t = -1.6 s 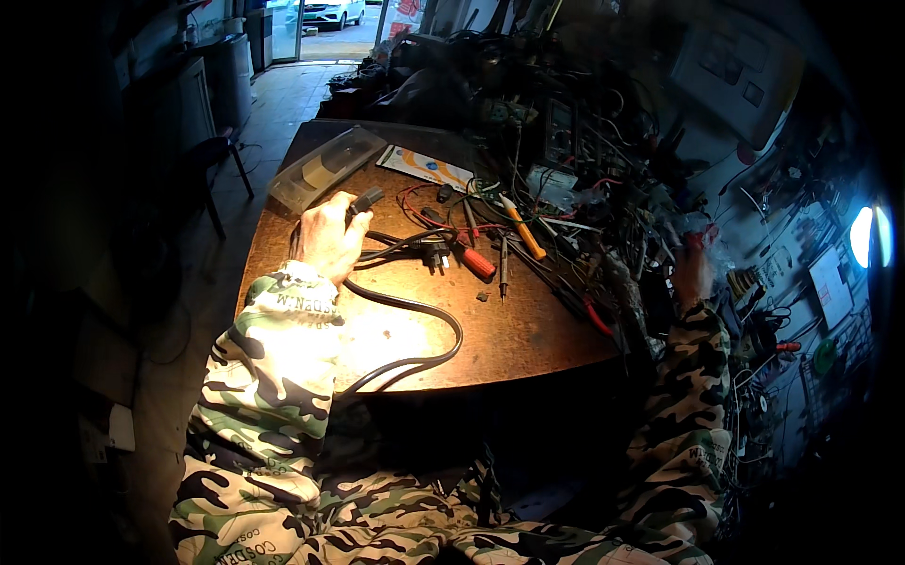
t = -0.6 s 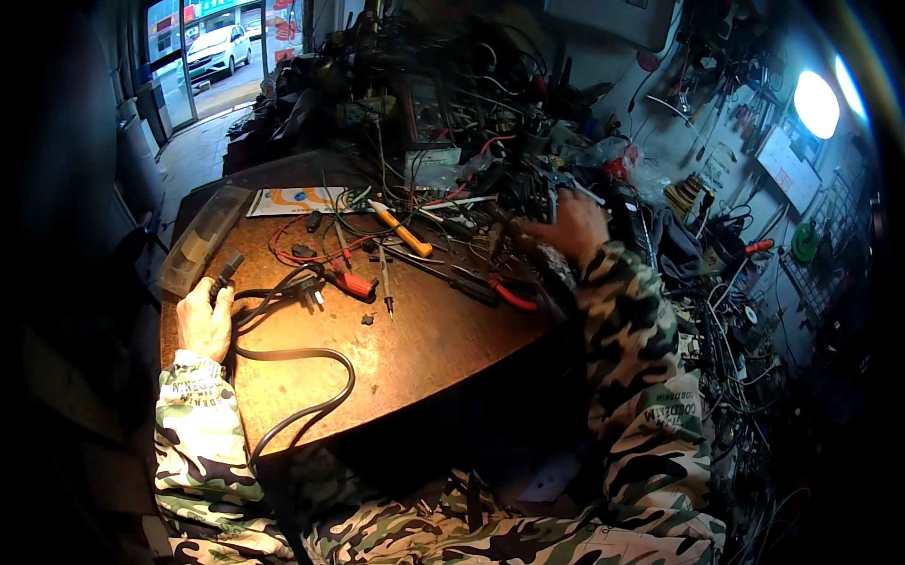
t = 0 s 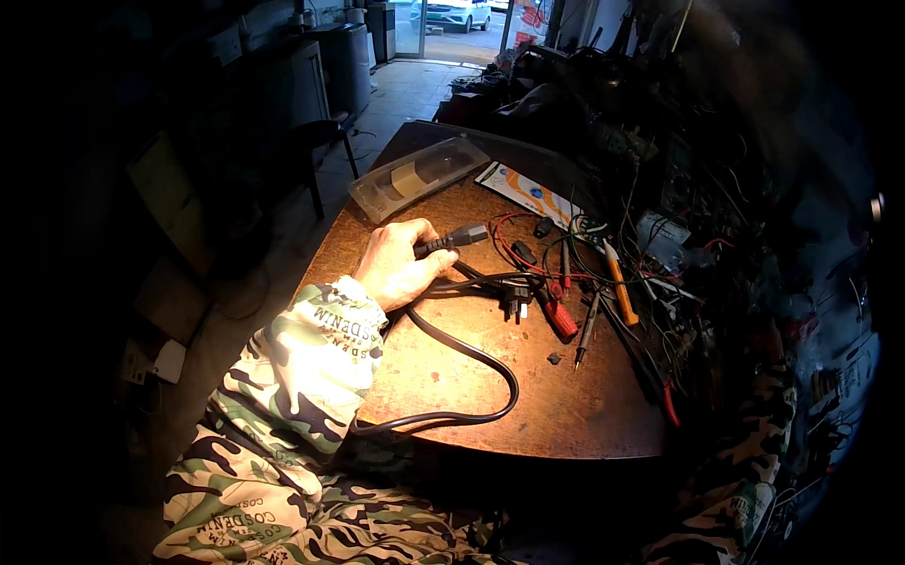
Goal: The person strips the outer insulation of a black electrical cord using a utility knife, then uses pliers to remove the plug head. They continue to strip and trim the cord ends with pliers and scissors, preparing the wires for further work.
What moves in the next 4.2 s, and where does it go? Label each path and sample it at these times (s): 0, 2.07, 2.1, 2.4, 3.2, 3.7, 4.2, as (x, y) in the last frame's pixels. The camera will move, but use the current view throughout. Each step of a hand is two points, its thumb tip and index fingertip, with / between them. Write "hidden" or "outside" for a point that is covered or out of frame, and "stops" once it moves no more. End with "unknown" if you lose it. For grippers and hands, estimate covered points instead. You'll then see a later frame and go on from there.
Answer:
black power cord: (455, 343) (439, 336) (438, 336) (450, 335) (438, 338) (447, 343) (458, 346)
black plug head: (470, 234) (532, 199) stops
wire stripper pliers: hidden (483, 238) (481, 238) (499, 244) (484, 245) (557, 220) (541, 228)
left hand: (447, 257)/(429, 252) (441, 234)/(458, 237) (439, 235)/(455, 240) (444, 239)/(446, 252) (444, 231)/(447, 248) (437, 243)/(460, 257) (442, 254)/(466, 259)
right hand: (737, 331)/(749, 314) (500, 291)/(512, 216) (499, 292)/(511, 216) (510, 295)/(519, 221) (502, 286)/(510, 248) (542, 258)/(555, 224) (540, 270)/(569, 223)

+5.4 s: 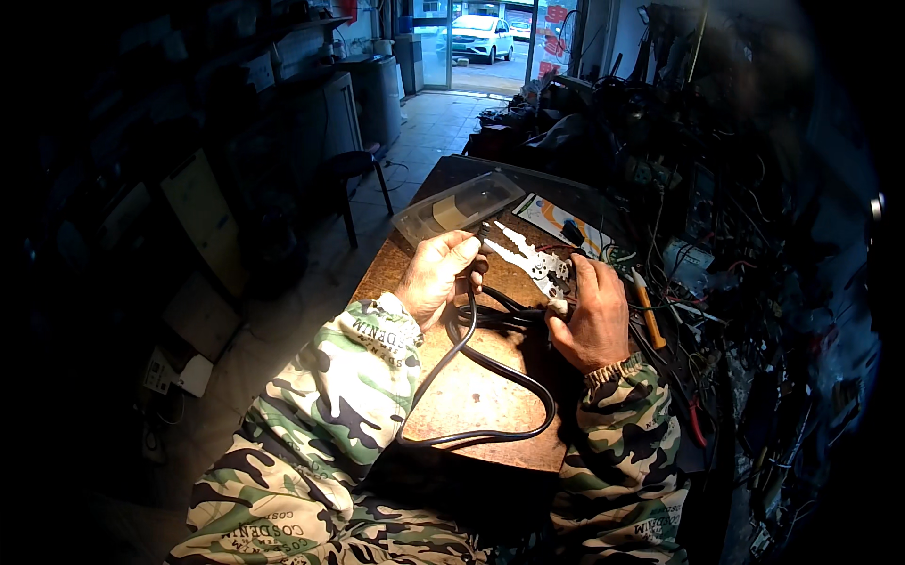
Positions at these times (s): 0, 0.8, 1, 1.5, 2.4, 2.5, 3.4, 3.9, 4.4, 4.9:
black power cord: (488, 363) (490, 364) (486, 364) (479, 358) (481, 362) (480, 362) (487, 366) (490, 366) (482, 365) (497, 344)
wire stripper pliers: (550, 273) (540, 270) (539, 269) (532, 284) (558, 265) (549, 266) (546, 276) (549, 290) (531, 286) (639, 230)
left hand: (469, 237)/(478, 247) (473, 244)/(484, 252) (476, 245)/(486, 254) (475, 252)/(485, 259) (468, 236)/(484, 242) (467, 237)/(481, 243) (478, 257)/(489, 249) (482, 263)/(494, 255) (478, 255)/(486, 259) (500, 240)/(504, 220)
right hand: (555, 309)/(576, 253) (560, 301)/(579, 249) (561, 304)/(577, 253) (548, 320)/(552, 277) (574, 303)/(590, 247) (565, 305)/(583, 245) (563, 314)/(577, 263) (560, 323)/(554, 283) (550, 320)/(554, 279) (615, 262)/(622, 250)

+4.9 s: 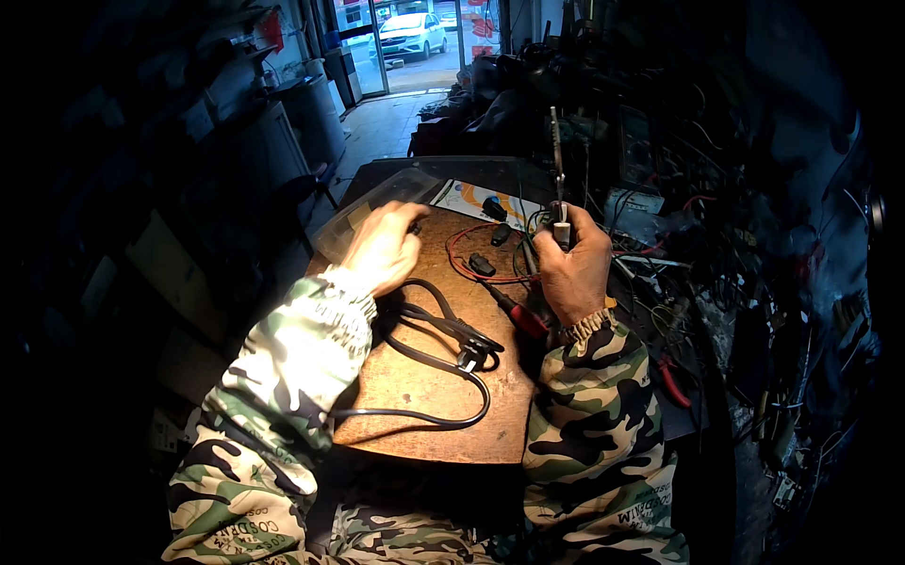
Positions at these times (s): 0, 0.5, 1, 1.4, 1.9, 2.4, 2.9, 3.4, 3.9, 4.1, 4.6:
black plug head: (495, 208) (496, 211) (364, 248) (376, 262) (385, 266) (381, 269) (379, 267) (378, 269) (389, 278) stops
wire stripper pliers: (560, 191) (554, 192) (491, 253) (476, 275) (475, 277) (471, 278) (468, 278) (464, 276) (465, 284) stops
left hand: (419, 235)/(422, 213) (487, 213)/(495, 194) (392, 252)/(388, 236) (404, 269)/(402, 256) (401, 276)/(403, 259) (391, 278)/(398, 258) (394, 276)/(400, 256) (387, 277)/(395, 254) (388, 282)/(396, 258) (390, 284)/(397, 259) (413, 295)/(402, 273)
right hand: (540, 231)/(547, 216) (538, 227)/(550, 222) (520, 281)/(522, 250) (503, 293)/(502, 254) (505, 292)/(499, 255) (501, 288)/(494, 254) (503, 283)/(497, 254) (503, 283)/(498, 255) (510, 287)/(502, 263) (508, 288)/(502, 268) (512, 291)/(505, 275)

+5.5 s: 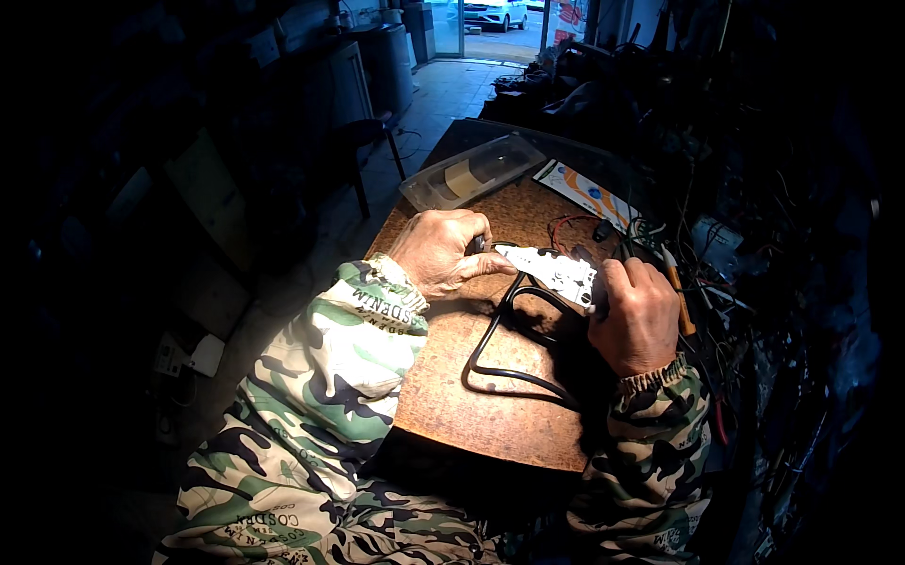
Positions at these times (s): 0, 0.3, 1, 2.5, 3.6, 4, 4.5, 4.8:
black plug head: (477, 244) (468, 237) (473, 238) (490, 254) (473, 243) (479, 244) (468, 251) (479, 265)
wire stripper pliers: (568, 277) (587, 271) (579, 267) (566, 277) (593, 265) (594, 262) (644, 260) (645, 266)
left hand: (505, 269)/(475, 246) (503, 267)/(465, 245) (497, 257)/(485, 243) (489, 259)/(494, 238) (505, 260)/(500, 248) (507, 264)/(505, 253) (475, 261)/(466, 247) (493, 273)/(486, 251)
right hand: (608, 290)/(609, 277) (616, 288)/(620, 275) (608, 294)/(617, 252) (603, 291)/(607, 267) (623, 288)/(632, 278) (618, 294)/(633, 245) (647, 291)/(675, 264) (643, 284)/(679, 265)

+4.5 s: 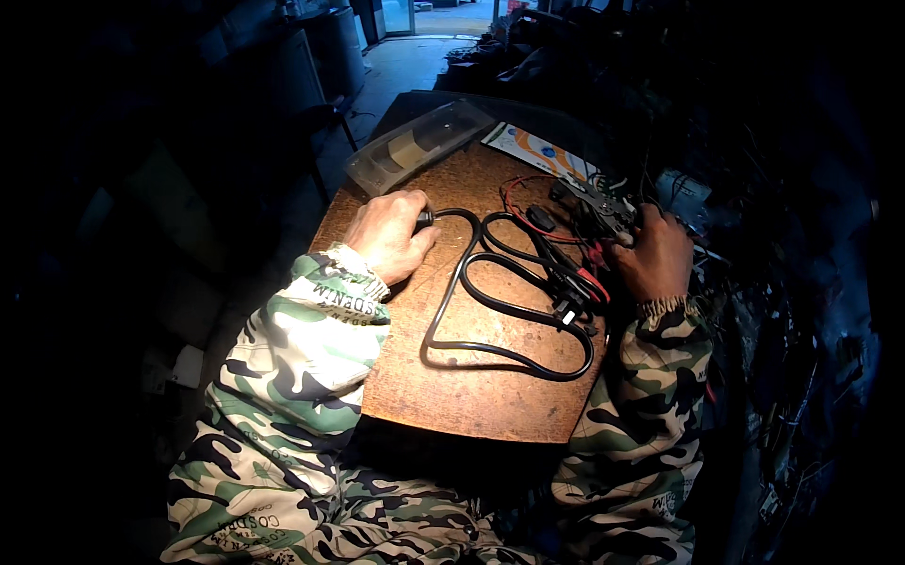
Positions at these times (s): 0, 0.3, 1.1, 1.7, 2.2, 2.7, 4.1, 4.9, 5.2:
black power cord: (484, 298) (484, 298) (562, 326) (523, 287) (477, 280) (493, 271) (449, 373) (414, 359) (410, 372)
black plug head: (423, 219) (436, 232) (418, 245) (418, 245) (418, 245) (418, 245) hidden (464, 262) hidden
left hand: (432, 229)/(421, 216) (451, 240)/(442, 218) (554, 286)/(559, 265) (526, 234)/(520, 219) (406, 177)/(395, 179) (379, 242)/(366, 222) (503, 236)/(508, 221) (472, 211)/(462, 213) (456, 217)/(452, 215)
right hand: (617, 248)/(644, 218) (613, 241)/(649, 220) (633, 218)/(644, 221) (578, 234)/(564, 207) (582, 238)/(574, 211) (602, 229)/(595, 220) (520, 244)/(531, 213) (498, 276)/(513, 272) (555, 309)/(565, 308)

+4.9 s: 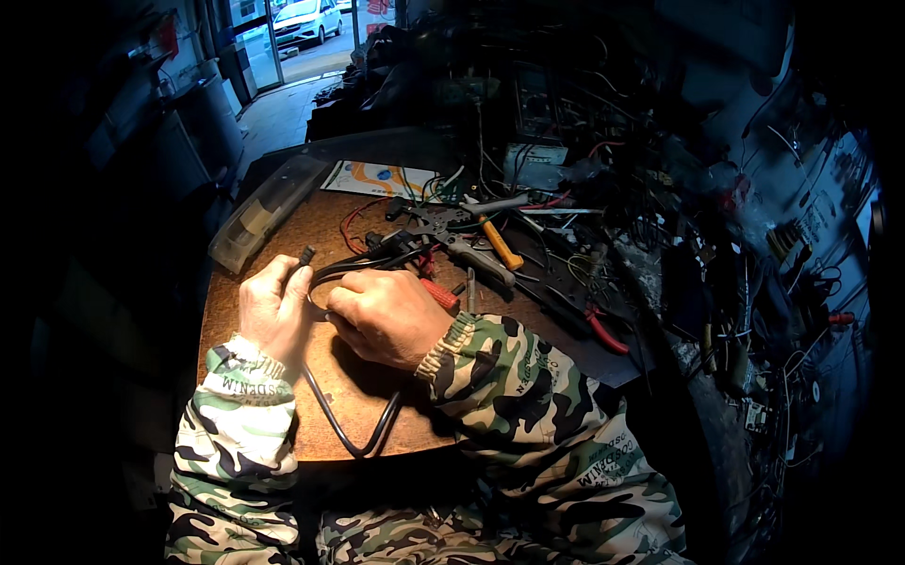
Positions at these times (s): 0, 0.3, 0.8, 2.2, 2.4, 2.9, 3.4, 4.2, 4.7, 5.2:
black power cord: (322, 403) (330, 415) (398, 309) (346, 387) (350, 387) (341, 405) (336, 407) (343, 386) (381, 407) (388, 421)
large metal scissors: hidden hidden hidden (362, 256) (366, 255) (364, 265) (361, 272) (355, 273) (354, 276) (348, 285)
left hand: (311, 266)/(307, 269) (298, 277)/(296, 275) (306, 277)/(316, 270) (310, 273)/(324, 289) (316, 276)/(330, 292) (330, 278)/(330, 275) (329, 279)/(325, 281) (319, 282)/(322, 254) (326, 285)/(327, 276) (327, 297)/(322, 278)
right hand: (342, 318)/(353, 311) (395, 333)/(403, 329) (643, 220)/(664, 220) (381, 280)/(389, 239) (375, 281)/(393, 242) (375, 288)/(388, 262) (368, 300)/(387, 280) (359, 295)/(380, 270) (354, 302)/(380, 274) (365, 316)/(378, 281)

